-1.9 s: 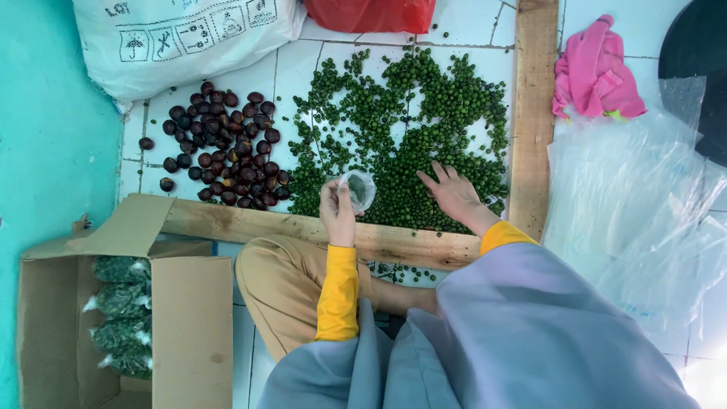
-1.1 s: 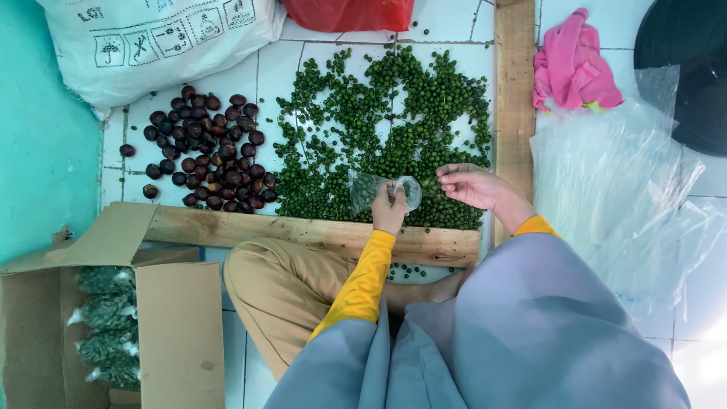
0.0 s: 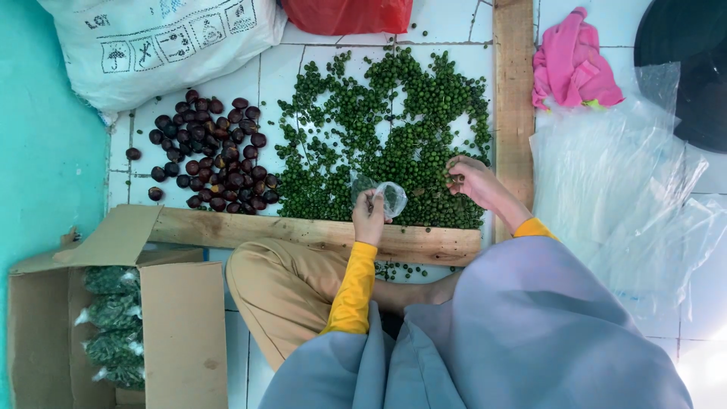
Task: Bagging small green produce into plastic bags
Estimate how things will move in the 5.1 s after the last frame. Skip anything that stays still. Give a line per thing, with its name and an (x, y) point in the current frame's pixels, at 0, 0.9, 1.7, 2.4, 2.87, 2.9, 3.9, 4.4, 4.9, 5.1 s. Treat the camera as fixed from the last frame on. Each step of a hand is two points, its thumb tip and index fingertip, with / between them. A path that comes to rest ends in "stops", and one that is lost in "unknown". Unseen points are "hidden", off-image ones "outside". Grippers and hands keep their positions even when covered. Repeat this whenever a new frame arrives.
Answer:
small clear plastic bag: (383, 197) (385, 199) (387, 196) (352, 194) (388, 197) (390, 197) (366, 193) (400, 193) (384, 192) (358, 196)
left hand: (378, 194)/(379, 194) (383, 196)/(383, 197) (392, 192)/(392, 193) (333, 192)/(334, 191) (395, 190)/(395, 190) (398, 190)/(398, 191) (350, 189)/(351, 189) (411, 185)/(411, 186) (369, 188)/(370, 189) (340, 193)/(341, 193)
right hand: (450, 170)/(447, 169) (449, 170)/(435, 157) (419, 193)/(403, 178) (445, 189)/(436, 171) (443, 181)/(441, 180) (442, 183)/(440, 182) (425, 179)/(420, 169) (451, 179)/(443, 178) (427, 166)/(421, 159) (422, 191)/(411, 176)

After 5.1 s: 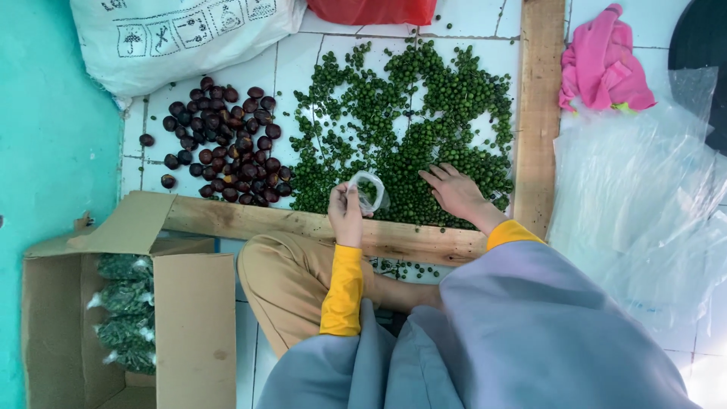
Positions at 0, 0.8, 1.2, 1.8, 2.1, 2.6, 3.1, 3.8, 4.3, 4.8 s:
small clear plastic bag: (368, 192) (398, 195) (398, 195) (365, 195) (401, 195) (386, 197) (392, 194) (398, 191) (373, 189) (402, 192)
handful of small green berries: hidden (454, 177) (430, 192) hidden hidden hidden hidden hidden hidden hidden
left hand: (350, 188)/(351, 189) (405, 188)/(405, 189) (407, 188)/(408, 188) (349, 190)/(351, 192) (404, 187)/(403, 188) (372, 190)/(373, 190) (380, 187)/(382, 188) (388, 185)/(387, 185) (359, 181)/(360, 181) (412, 183)/(412, 184)
right hand: (433, 189)/(423, 174) (458, 170)/(453, 175) (419, 198)/(423, 195) (453, 171)/(452, 180) (430, 188)/(433, 198) (443, 186)/(431, 169) (452, 170)/(447, 168) (446, 166)/(436, 153) (435, 185)/(434, 175) (433, 205)/(421, 197)

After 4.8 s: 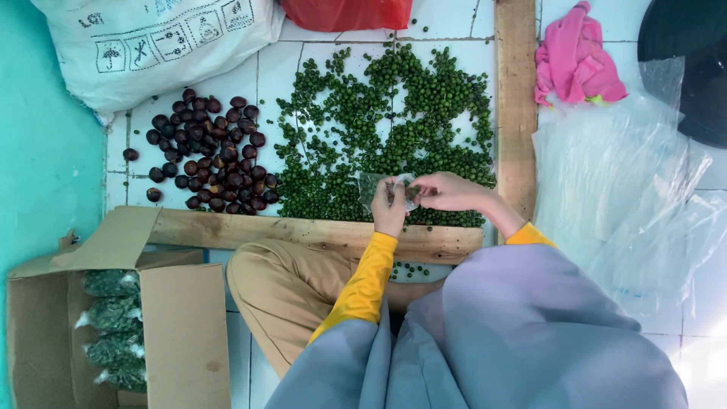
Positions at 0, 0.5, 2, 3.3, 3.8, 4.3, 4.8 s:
small clear plastic bag: (389, 192) (374, 195) (395, 192) (391, 188) (393, 189) (360, 196) (395, 186)
left hand: (398, 183)/(399, 184) (356, 188)/(359, 188) (390, 184)/(392, 182) (398, 179)/(399, 180) (390, 181)/(393, 180) (343, 189)/(347, 187) (401, 177)/(402, 176)
right hand: (419, 203)/(407, 196) (434, 180)/(428, 163) (420, 191)/(406, 178) (424, 184)/(418, 177) (428, 170)/(418, 162) (440, 179)/(430, 160) (441, 167)/(447, 169)

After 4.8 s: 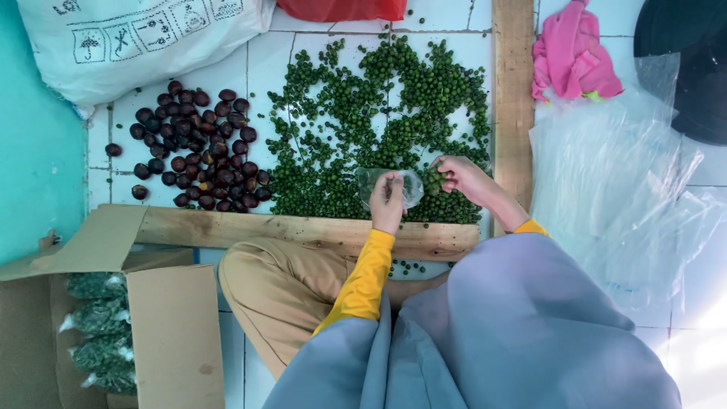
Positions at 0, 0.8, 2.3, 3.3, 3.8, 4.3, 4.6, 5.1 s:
small clear plastic bag: (391, 187) (392, 191) (388, 197) (388, 198) (352, 199) (386, 194) stops
left hand: (397, 178)/(398, 177) (392, 184)/(394, 183) (383, 188)/(387, 187) (384, 188)/(386, 187) (333, 190)/(335, 188) (400, 187)/(400, 186) (402, 188)/(402, 186) (381, 186)/(383, 185)
right hand: (438, 169)/(444, 171) (427, 171)/(419, 182) (448, 191)/(445, 181) (421, 186)/(413, 178) (435, 200)/(430, 179) (439, 187)/(436, 179) (436, 185)/(432, 187) (425, 179)/(420, 174)

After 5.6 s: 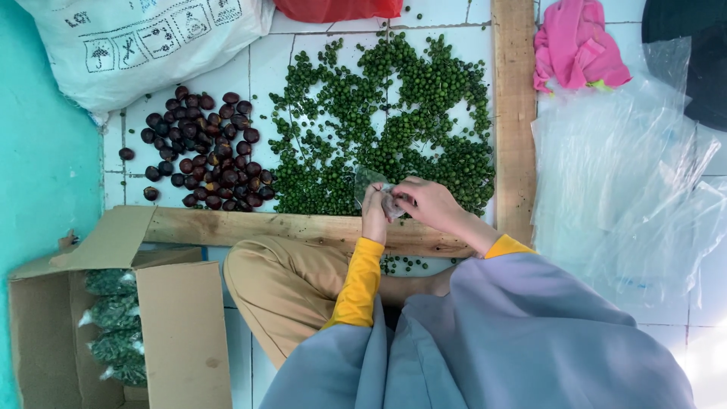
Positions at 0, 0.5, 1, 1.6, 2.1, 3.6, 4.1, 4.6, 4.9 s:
small clear plastic bag: (383, 194) (357, 195) (369, 194) (384, 190) (388, 190) (384, 189) (348, 195) (383, 189) (382, 188)
left hand: (380, 193)/(384, 189) (340, 195)/(341, 192) (362, 186)/(357, 184) (390, 182)/(394, 178) (372, 186)/(374, 180) (389, 184)/(392, 179) (330, 189)/(333, 186) (393, 182)/(394, 177) (382, 182)/(384, 174)
right hand: (399, 201)/(396, 196) (449, 160)/(455, 151) (448, 190)/(444, 179) (410, 189)/(397, 182) (404, 182)/(407, 169) (411, 184)/(401, 173) (444, 197)/(443, 180) (426, 185)/(425, 176) (412, 182)/(395, 171)

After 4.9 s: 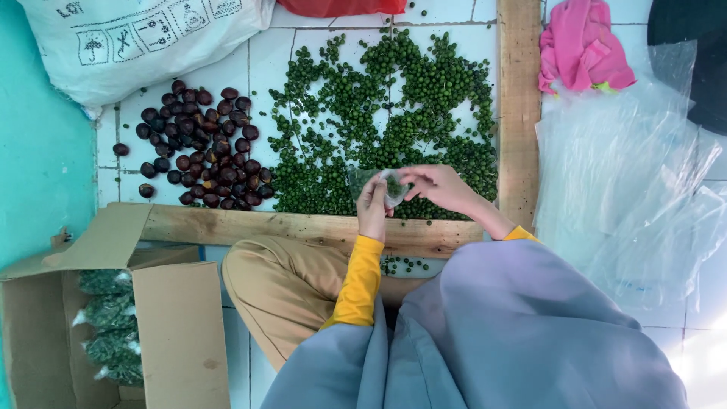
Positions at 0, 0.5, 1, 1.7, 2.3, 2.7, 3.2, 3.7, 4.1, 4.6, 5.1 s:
small clear plastic bag: (383, 187) (357, 191) (379, 188) (348, 194) (375, 191) (373, 191) (373, 189) (366, 193) (366, 185) (305, 189) (330, 208)
handful of small green berries: hidden hidden hidden hidden (418, 166) (413, 167) (413, 172) (367, 190) hidden hidden hidden
left hand: (383, 181)/(385, 174) (342, 186)/(346, 179) (378, 182)/(381, 177) (333, 190)/(336, 185) (367, 187)/(370, 182) (365, 185)/(366, 179) (365, 184)/(367, 179) (356, 187)/(359, 180) (351, 180)/(352, 168) (277, 186)/(288, 187) (285, 213)/(285, 188)
right hand: (415, 182)/(397, 171) (443, 174)/(436, 167) (395, 191)/(381, 180) (411, 153)/(403, 139) (420, 162)/(416, 160) (407, 159)/(412, 175) (411, 177)/(405, 168) (381, 189)/(370, 181) (370, 173)/(383, 179) (307, 189)/(315, 149) (339, 202)/(322, 193)

